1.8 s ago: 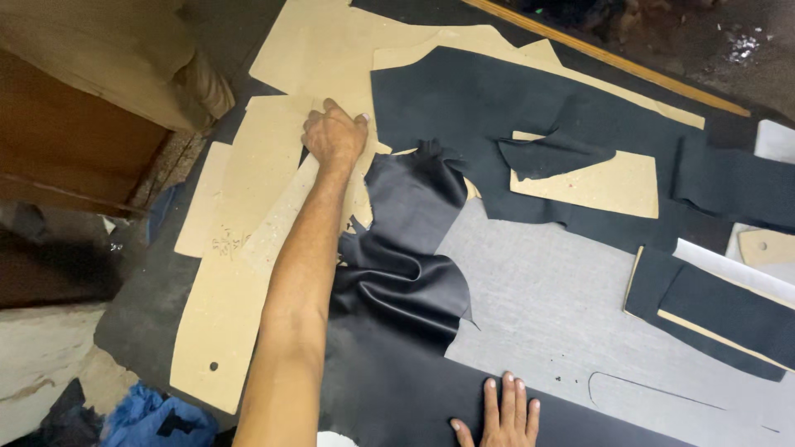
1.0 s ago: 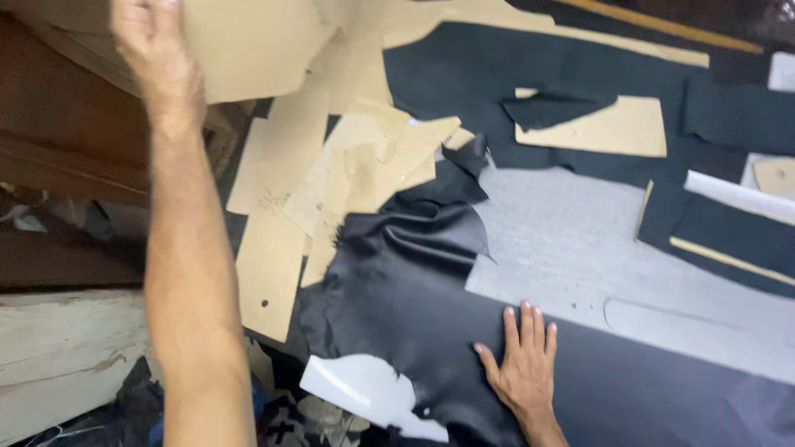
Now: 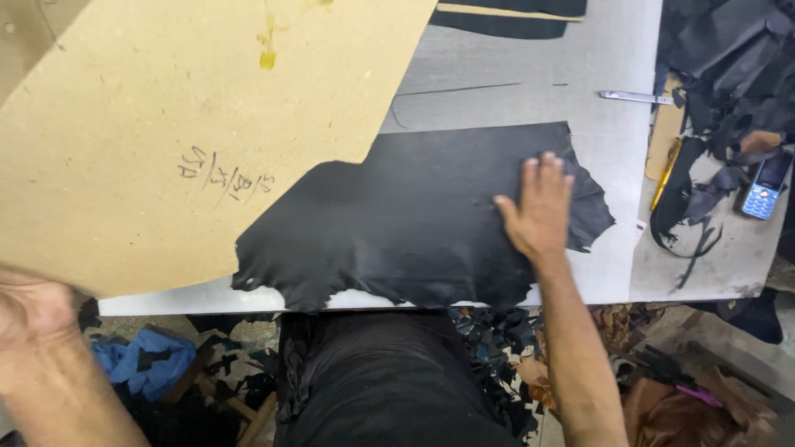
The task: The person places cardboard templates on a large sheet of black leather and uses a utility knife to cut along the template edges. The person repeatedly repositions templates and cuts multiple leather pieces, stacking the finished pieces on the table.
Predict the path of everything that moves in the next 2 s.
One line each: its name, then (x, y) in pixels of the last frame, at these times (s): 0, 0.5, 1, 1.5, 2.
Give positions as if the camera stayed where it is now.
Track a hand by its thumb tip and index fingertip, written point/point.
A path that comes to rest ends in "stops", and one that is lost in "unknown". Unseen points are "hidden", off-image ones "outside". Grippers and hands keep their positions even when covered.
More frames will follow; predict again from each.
tan cardboard template with notch, hole and yellow stain: (211, 130) (447, 199) (456, 181) (458, 177) (457, 172)
left hand: outside (279, 166)/(287, 156) (272, 148)/(273, 148) (255, 144)/(255, 139) (285, 130)/(286, 126)
right hand: (491, 194)/(529, 156) (602, 218)/(615, 190) (552, 231)/(570, 197) (588, 207)/(602, 174) (563, 228)/(569, 204)

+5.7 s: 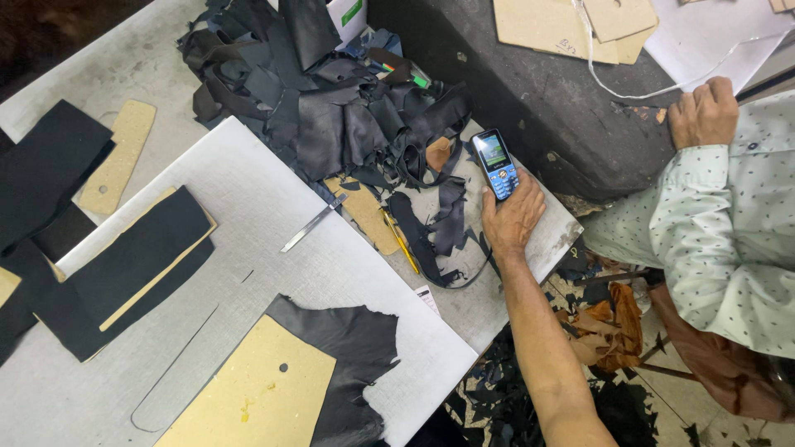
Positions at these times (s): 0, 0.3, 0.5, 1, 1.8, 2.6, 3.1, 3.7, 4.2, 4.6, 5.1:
tan cardboard template with notch, hole and yellow stain: (248, 404) (248, 404) (248, 404) (248, 404) outside (206, 422) (203, 409) (237, 380) (259, 347) (256, 346) (231, 364)
blue keypad mobile phone: (496, 165) (496, 161) (499, 159) (466, 141) stops
right hand: (484, 191)/(521, 170) (486, 187)/(523, 169) (501, 183)/(535, 171) (345, 348)/(342, 334) (275, 416)/(271, 388) (304, 285)/(292, 271) (285, 355)/(280, 326) (301, 345)/(302, 316) (288, 361)/(293, 325) (290, 355)/(299, 316) (284, 352)/(296, 309)

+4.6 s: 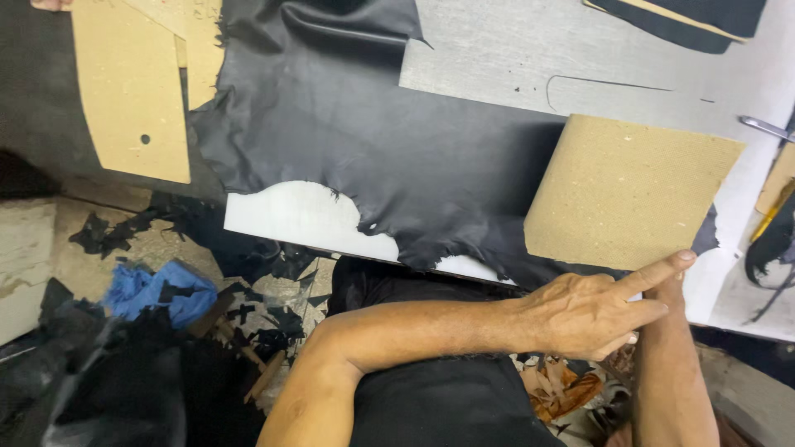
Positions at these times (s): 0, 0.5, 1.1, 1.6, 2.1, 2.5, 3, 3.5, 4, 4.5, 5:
tan cardboard template with notch, hole and yellow stain: (627, 192) (595, 178) (481, 157) (488, 149) (494, 154) (501, 164) (530, 159) (527, 165) (523, 168) (541, 158) (569, 157)
silver utility knife: (766, 128) (766, 128) (766, 128) (766, 128) (766, 128) (766, 128) (766, 128) (766, 128) (766, 128) (766, 128) (776, 99)
left hand: (633, 326)/(638, 315) (603, 318)/(623, 293) (407, 186)/(371, 154) (599, 195)/(603, 149) (637, 218)/(646, 177) (666, 239)/(665, 184) (644, 223)/(647, 177) (657, 220)/(665, 171) (578, 203)/(588, 164) (410, 200)/(399, 163) (478, 187)/(470, 148)
right hand: (613, 223)/(652, 210) (611, 216)/(652, 203) (588, 224)/(628, 202) (695, 160)/(708, 163) (694, 168)/(708, 167) (700, 165)/(708, 164) (697, 168)/(710, 158) (705, 165)/(714, 158) (643, 219)/(662, 195) (642, 222)/(664, 203) outside

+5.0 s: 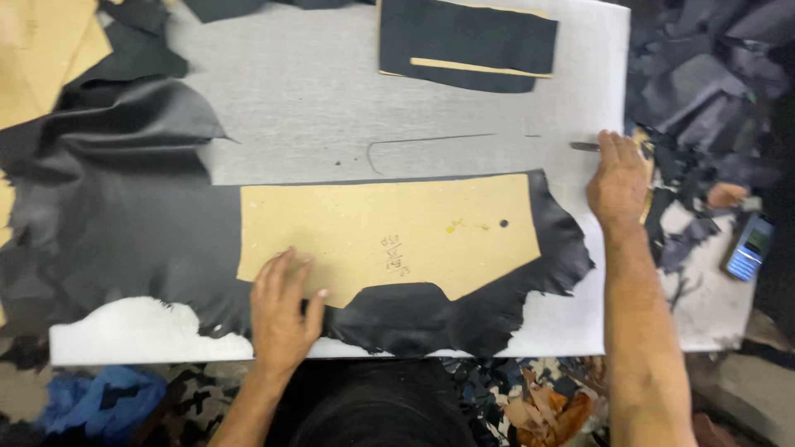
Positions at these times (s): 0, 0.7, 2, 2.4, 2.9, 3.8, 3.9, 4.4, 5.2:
silver utility knife: (589, 147) (280, 203) (539, 211) (529, 270) (517, 337) (406, 296) (395, 291) (338, 270) (305, 318)
black leather offcut with long thin tail: hidden hidden (592, 238) (592, 238) (574, 270) (203, 66) (40, 85) (5, 128) (5, 128)
left hand: (323, 292)/(305, 261) (365, 280)/(307, 234) (544, 260)/(538, 202) (544, 254)/(534, 199) (503, 252)/(505, 212) (336, 287)/(345, 235) (335, 274)/(344, 232) (358, 210)/(356, 210) (348, 209)/(368, 212)
right hand: (602, 162)/(601, 140) (306, 213)/(277, 198) (557, 235)/(557, 217) (631, 325)/(609, 306) (551, 351)/(543, 339) (407, 103)/(410, 80) (390, 82)/(392, 60) (319, 285)/(328, 262) (279, 322)/(289, 309)

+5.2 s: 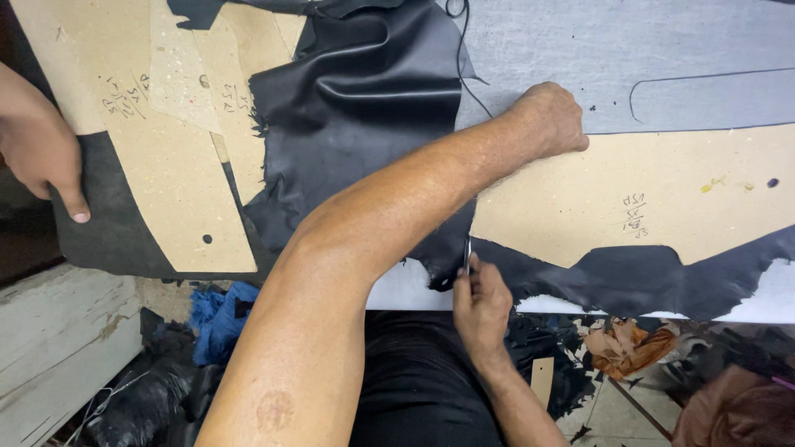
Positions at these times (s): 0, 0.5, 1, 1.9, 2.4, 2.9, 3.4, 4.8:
tan cardboard template with notch, hole and yellow stain: (634, 192) (634, 192) (634, 192) (634, 192) (634, 192) (634, 192) (634, 192) (679, 195)
silver utility knife: (468, 256) (484, 238) (501, 247) (545, 252) (570, 237) (619, 233) (662, 255) hidden
left hand: (538, 140)/(559, 146) (495, 182)/(559, 147) (496, 178)/(554, 157) (520, 239)/(537, 144) (520, 235)/(543, 142) (525, 236)/(549, 140) (527, 235)/(546, 143) (521, 151)/(501, 121)
right hand: (464, 263)/(473, 251) (495, 253)/(492, 242) (525, 266)/(521, 251) (573, 254)/(561, 246) (602, 232)/(582, 227) (639, 236)/(631, 231) (675, 271)/(675, 261) (780, 241)/(771, 239)

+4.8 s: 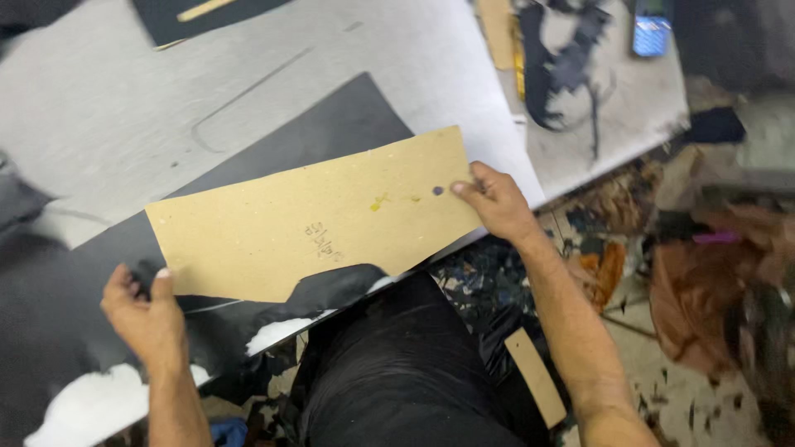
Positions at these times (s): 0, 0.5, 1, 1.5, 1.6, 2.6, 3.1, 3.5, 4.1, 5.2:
tan cardboard template with notch, hole and yellow stain: (317, 221) (647, 372) hidden hidden hidden hidden hidden hidden hidden hidden
large black leather sheet: (56, 317) (56, 317) (56, 317) (56, 317) (56, 317) (56, 317) (56, 317) (56, 317) (56, 317) outside
silver utility knife: hidden outside outside (472, 203) (467, 178) (404, 121) (363, 134) (370, 139) outside (385, 165)
shaped black leather panel: (298, 155) (298, 155) (325, 199) (281, 184) (285, 188) (311, 184) (322, 183) (326, 192) outside hidden
left hand: (166, 272)/(122, 266) (160, 251)/(134, 247) (213, 256)/(189, 257) (89, 280)/(75, 282) (79, 283)/(79, 286) (305, 204)/(297, 181) (254, 159)/(249, 135) (40, 182)/outside outside (55, 357)/(45, 375)
right hand: (461, 188)/(469, 184) outside outside (446, 216)/(448, 197) (438, 188)/(441, 177) (382, 137)/(380, 133) (349, 169)/(373, 125) (359, 147)/(381, 132) outside (376, 189)/(397, 172)

